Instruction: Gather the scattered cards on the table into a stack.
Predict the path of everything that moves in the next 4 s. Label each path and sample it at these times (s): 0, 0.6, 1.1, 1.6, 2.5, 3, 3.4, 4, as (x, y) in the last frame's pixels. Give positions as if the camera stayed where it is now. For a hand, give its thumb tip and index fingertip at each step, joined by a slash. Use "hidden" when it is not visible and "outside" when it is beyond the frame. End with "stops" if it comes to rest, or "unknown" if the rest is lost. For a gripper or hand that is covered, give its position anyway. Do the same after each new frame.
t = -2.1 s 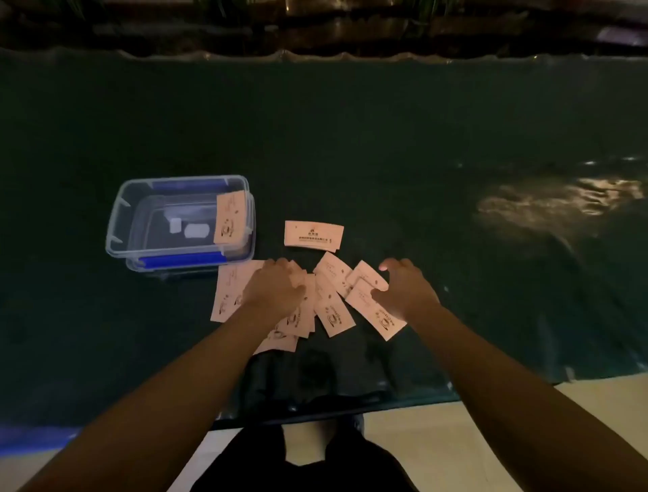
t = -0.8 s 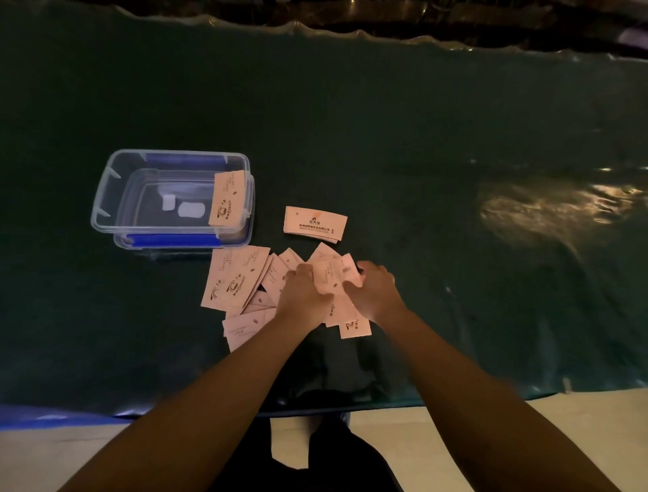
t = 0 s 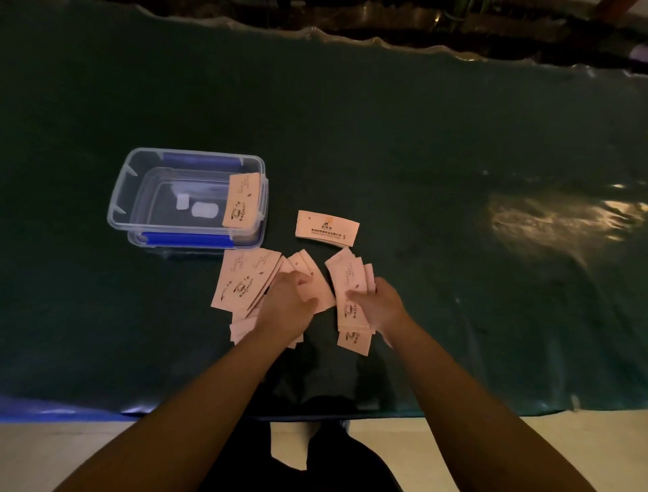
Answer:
stack of pink cards: (350, 296) (321, 290) (311, 283) (322, 283) (313, 293) (332, 300) (358, 301) (315, 308)
left hand: (310, 297)/(306, 281) (289, 295)/(284, 294) (301, 298)/(301, 294) (317, 302)/(313, 282) (319, 333)/(301, 278) (287, 347)/(290, 297) (279, 335)/(292, 290) (278, 305)/(283, 269)
right hand: (350, 289)/(361, 283) (319, 279)/(323, 277) (309, 276)/(324, 271) (313, 281)/(330, 275) (300, 289)/(322, 279) (322, 293)/(338, 279) (348, 291)/(360, 282) (305, 311)/(315, 288)

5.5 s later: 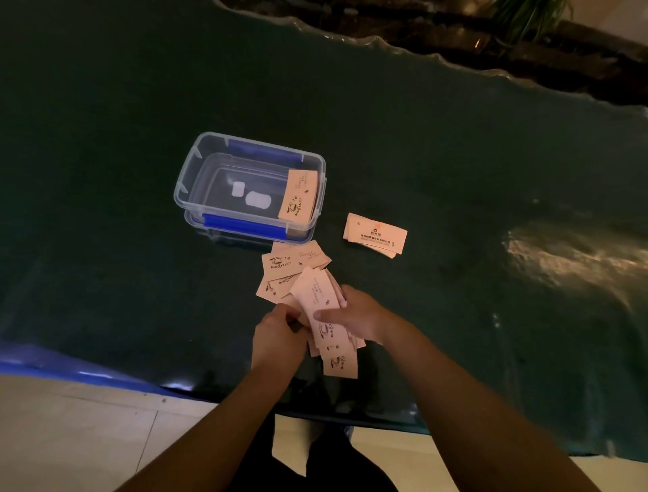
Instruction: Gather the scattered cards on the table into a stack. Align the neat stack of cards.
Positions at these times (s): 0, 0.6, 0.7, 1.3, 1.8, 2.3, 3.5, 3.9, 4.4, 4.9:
stack of pink cards: (325, 317) (342, 323) (351, 331) (357, 305) (331, 279) (330, 277) (349, 266) (390, 265) (402, 255) (395, 231)
left hand: (301, 326)/(301, 318) (317, 316)/(318, 307) (308, 295)/(305, 278) (311, 287)/(274, 260) (310, 280)/(294, 266) (321, 264)/(311, 271) (350, 253)/(356, 249) (392, 258)/(386, 247) (403, 253)/(395, 245) (387, 226)/(377, 225)
right hand: (313, 314)/(325, 296) (332, 312)/(344, 303) (344, 322)/(353, 311) (354, 296)/(357, 288) (331, 270)/(336, 264) (324, 266)/(333, 263) (387, 264)/(360, 265) (454, 273)/(414, 271) (442, 259)/(445, 249) (419, 238)/(433, 230)

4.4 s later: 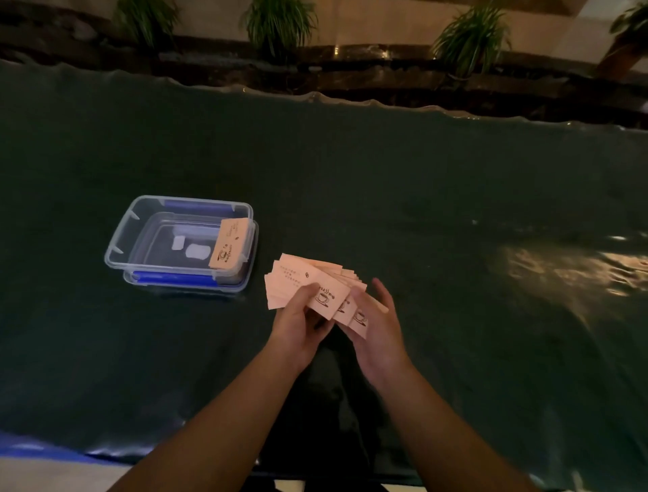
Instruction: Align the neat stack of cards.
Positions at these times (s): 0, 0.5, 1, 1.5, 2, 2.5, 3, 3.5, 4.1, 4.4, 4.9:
stack of pink cards: (319, 292) (314, 269) (310, 259) (311, 267) (312, 265) (309, 259) (314, 280) (319, 277) (310, 289) stops
left hand: (319, 290)/(317, 282) (300, 265)/(300, 265) (296, 253)/(293, 256) (301, 260)/(292, 264) (304, 258)/(292, 262) (312, 261)/(304, 254) (317, 296)/(322, 257) (321, 311)/(317, 249) (324, 324)/(306, 262) (325, 316)/(308, 256) (324, 317)/(306, 258)
right hand: (350, 293)/(363, 281) (333, 274)/(355, 263) (326, 257)/(336, 256) (327, 265)/(335, 270) (326, 261)/(332, 265) (322, 266)/(327, 264) (318, 308)/(323, 272) (311, 313)/(328, 265) (306, 289)/(322, 269) (313, 275)/(322, 262) (302, 278)/(319, 263)

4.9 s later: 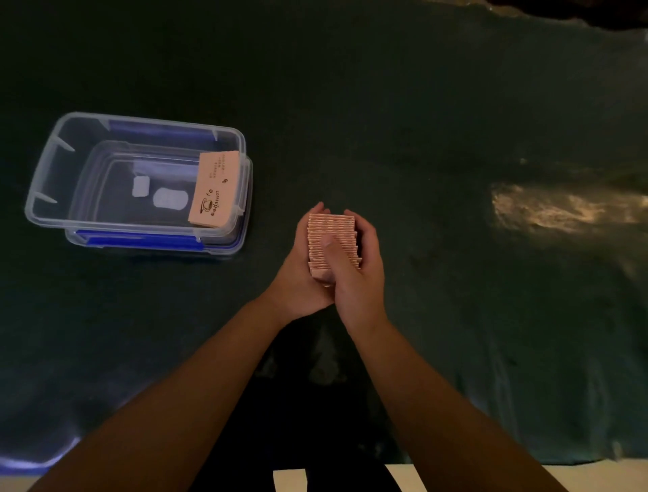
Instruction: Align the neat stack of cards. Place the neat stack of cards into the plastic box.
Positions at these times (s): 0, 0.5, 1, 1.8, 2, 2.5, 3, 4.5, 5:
stack of pink cards: (333, 246) (327, 238) (316, 245) (334, 262) (337, 262) (334, 263) (333, 266) (322, 263) (249, 203)
left hand: (348, 286)/(323, 209) (349, 274)/(330, 228) (339, 290)/(331, 241) (326, 296)/(311, 223) (335, 294)/(304, 214) (311, 242)/(304, 217) (298, 233)/(314, 227) (239, 195)/(305, 224) (148, 21)/(236, 134)
right hand: (325, 240)/(344, 218) (305, 239)/(337, 212) (313, 305)/(336, 228) (340, 302)/(370, 233) (349, 281)/(380, 237) (364, 254)/(371, 235) (373, 244)/(367, 236) (320, 263)/(350, 230) (239, 215)/(285, 181)

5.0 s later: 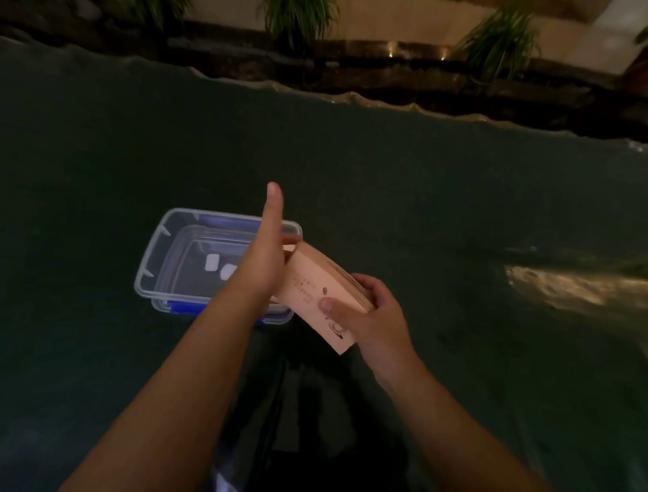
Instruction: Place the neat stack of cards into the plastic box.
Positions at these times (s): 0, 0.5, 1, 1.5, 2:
stack of pink cards: (321, 294) (233, 230) (217, 249) (237, 258) (243, 258)
left hand: (282, 188)/(310, 239) (231, 235)/(237, 225) (223, 240)/(230, 240) (242, 250)/(245, 253) (248, 251)/(252, 258)
right hand: (316, 305)/(343, 274) (235, 237)/(249, 239) (222, 254)/(216, 239) (242, 264)/(239, 255) (244, 258)/(244, 256)

